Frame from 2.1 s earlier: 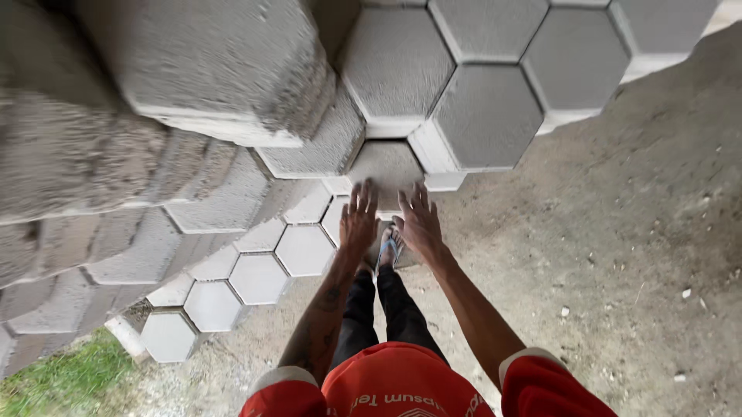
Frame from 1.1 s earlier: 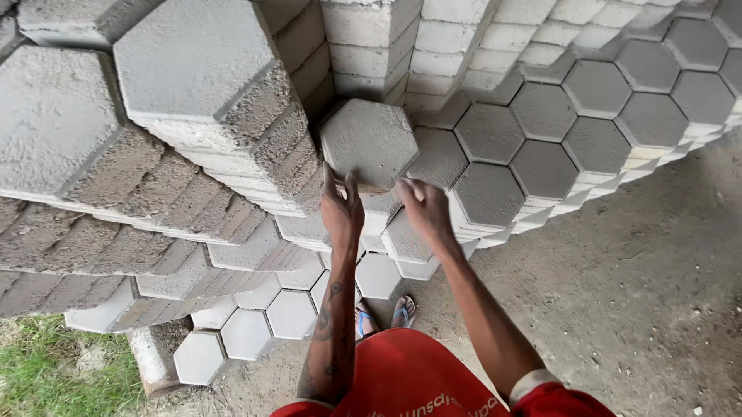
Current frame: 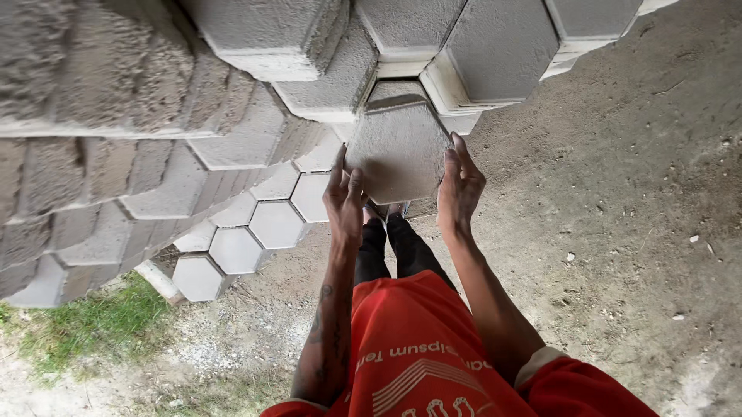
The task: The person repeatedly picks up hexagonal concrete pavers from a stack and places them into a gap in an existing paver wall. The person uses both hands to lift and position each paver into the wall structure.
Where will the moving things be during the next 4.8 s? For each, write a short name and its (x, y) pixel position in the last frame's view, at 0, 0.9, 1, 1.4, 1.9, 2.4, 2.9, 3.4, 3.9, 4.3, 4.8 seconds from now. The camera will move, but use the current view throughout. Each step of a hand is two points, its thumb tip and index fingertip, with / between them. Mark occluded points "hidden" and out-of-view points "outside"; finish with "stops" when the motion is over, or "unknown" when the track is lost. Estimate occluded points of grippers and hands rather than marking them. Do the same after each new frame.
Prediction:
gray hexagonal concrete paver: (397, 153) (399, 114) (398, 112) (401, 93) (392, 116) (392, 116) (392, 116) (392, 116) (392, 116) hidden hidden
gray hexagonal concrete paver: (255, 17) (255, 17) (255, 17) (255, 17) (255, 17) outside (272, 6) (307, 58) (412, 144) (407, 132) (409, 116)
left hand: (356, 169)/(342, 149) (399, 161)/(391, 131) (400, 163)/(393, 133) (395, 138)/(398, 114) (386, 155)/(391, 120) (262, 123)/(260, 102) (252, 88)/(193, 66) (279, 113)/(227, 80) (391, 166)/(358, 142) (385, 151)/(357, 131) (391, 165)/(397, 131)
right hand: (448, 152)/(454, 133) (408, 162)/(408, 135) (410, 163)/(409, 137) (412, 146)/(411, 122) (407, 133)/(411, 111) outside outside (367, 43)/(395, 7) (450, 145)/(462, 128) (433, 143)/(452, 122) (419, 162)/(425, 128)

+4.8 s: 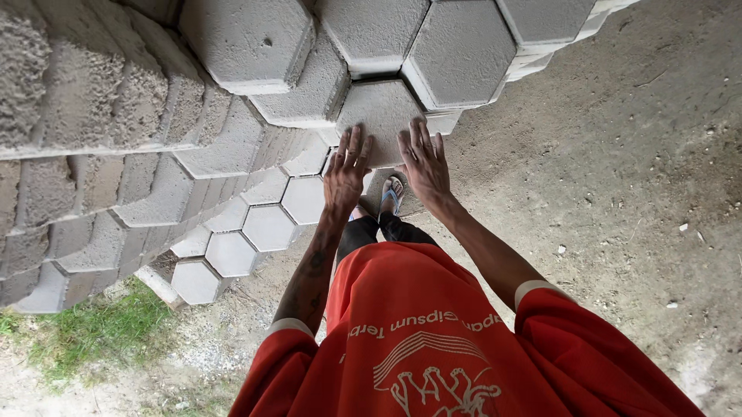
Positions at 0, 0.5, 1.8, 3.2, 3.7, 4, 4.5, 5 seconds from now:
gray hexagonal concrete paver: (381, 123) (378, 118) (339, 129) hidden hidden hidden hidden hidden
gray hexagonal concrete paver: (243, 35) (243, 35) (243, 35) (384, 135) (389, 130) (385, 136) (387, 121) (438, 140)
left hand: (370, 169)/(371, 137) (369, 167)/(370, 131) (205, 139)/(215, 122) (344, 137)/(334, 131) (361, 145)/(345, 126) (382, 188)/(375, 151) (379, 167)/(372, 124) (246, 174)/(225, 144)
right hand: (396, 165)/(398, 133) (394, 163)/(397, 126) outside/(294, 52) (422, 138)/(435, 126) (421, 155)/(439, 123) (408, 185)/(408, 149) (401, 164)/(405, 129) (332, 150)/(339, 113)

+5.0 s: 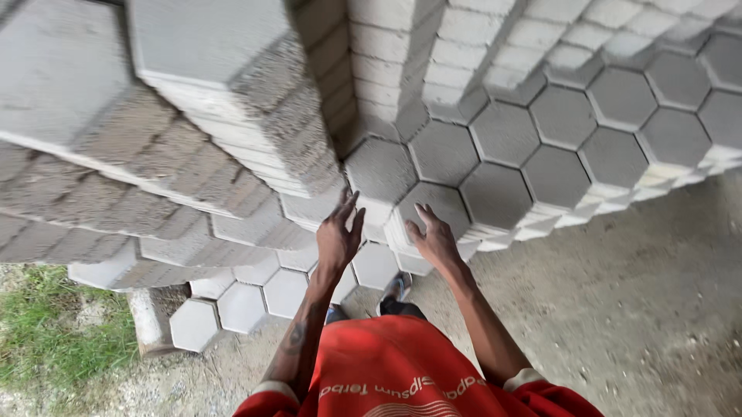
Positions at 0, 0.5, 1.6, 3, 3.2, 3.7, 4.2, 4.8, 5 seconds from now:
gray hexagonal concrete paver: (209, 28) (245, 20) (260, 76) (362, 283) (369, 266) (367, 260) (368, 258) (374, 245) (374, 245)
left hand: (364, 211)/(360, 192) (187, 149)/(148, 108) (190, 143)/(197, 150) (349, 270)/(343, 260) (357, 254)/(351, 244) (351, 254)/(349, 258) (347, 250)/(350, 248) (325, 295)/(329, 291) (317, 286)/(318, 281)
right hand: (407, 223)/(415, 205) (288, 42)/(296, 45) (271, 34)/(279, 39) (380, 277)/(387, 274) (382, 263)/(392, 260) (385, 261)/(383, 256) (384, 262)/(384, 257) (357, 283)/(363, 284) (351, 248)/(352, 246)

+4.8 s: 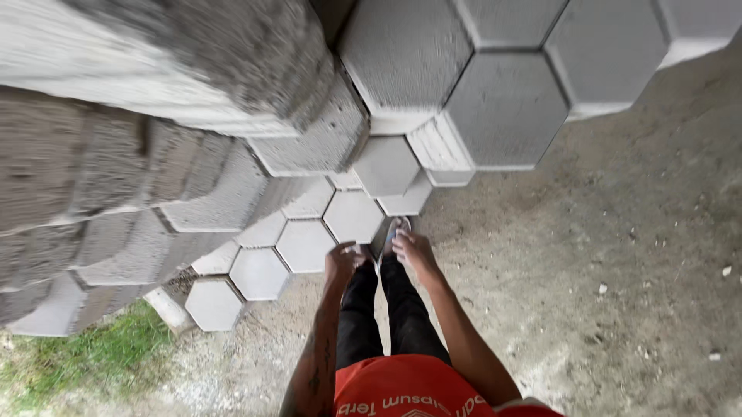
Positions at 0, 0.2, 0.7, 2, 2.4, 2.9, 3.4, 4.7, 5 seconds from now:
gray hexagonal concrete paver: hidden outside outside (378, 212) (397, 249) (394, 192) (392, 196) (394, 165) (394, 165)
left hand: (356, 252)/(358, 244) (350, 261)/(348, 250) outside (300, 280)/(288, 236) (369, 245)/(365, 232) (373, 185)/(366, 175) (383, 213)/(385, 195) (351, 207)/(349, 193) (192, 218)/(173, 165)
right hand: (397, 233)/(401, 230) (393, 207)/(389, 199) unknown

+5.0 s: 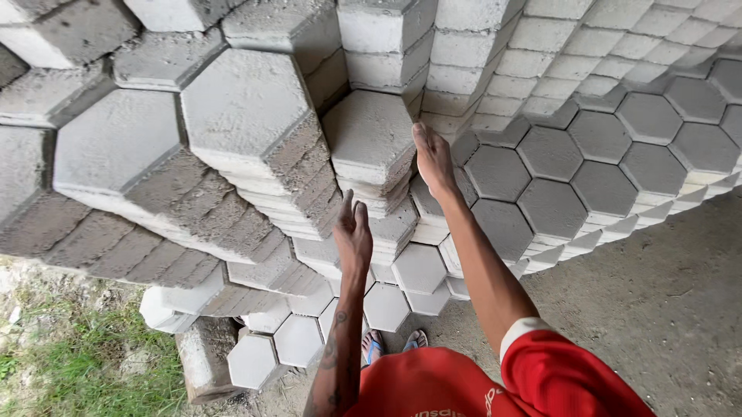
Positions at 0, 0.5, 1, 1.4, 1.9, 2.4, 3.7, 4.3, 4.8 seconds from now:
gray hexagonal concrete paver: (369, 129) (380, 161) (388, 191) (416, 293) (419, 313) (421, 278) (418, 274) (424, 263) (424, 263)
gray hexagonal concrete paver: hidden hidden (366, 142) (366, 142) (366, 142) (366, 142) (366, 142) (366, 142) (373, 155)
left hand: (360, 204)/(351, 190) (352, 178)/(330, 175) (357, 208)/(336, 189) (388, 289)/(380, 273) (411, 287)/(400, 282) (414, 265)/(401, 256) (417, 278)/(420, 262) (386, 252)/(386, 246) (354, 193)/(350, 191)
right hand: (417, 125)/(416, 122) (418, 195)/(427, 228) (424, 187)/(432, 169) (450, 277)/(458, 268) (446, 293)/(450, 292) (443, 271)/(453, 263) (434, 284)/(438, 266) (435, 198)/(436, 193) (407, 160)/(415, 163)

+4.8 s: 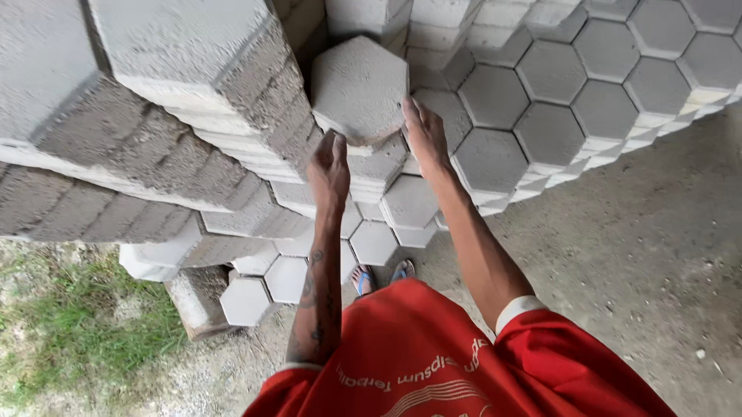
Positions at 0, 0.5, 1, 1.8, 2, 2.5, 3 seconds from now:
gray hexagonal concrete paver: (359, 86) (359, 92) (365, 94) (413, 214) (411, 214) (416, 213) (420, 195)
left hand: (340, 135)/(334, 131) (341, 141)/(334, 133) (352, 136)/(356, 139) (398, 231)/(390, 225) (398, 226)/(389, 222) (403, 241)/(407, 221) (403, 215)/(411, 201)
right hand: (401, 90)/(409, 94) (391, 66)/(403, 50) (388, 65)/(390, 78) (443, 200)/(441, 204) (436, 206)/(434, 210) (416, 243)/(420, 222) (428, 223)/(425, 206)

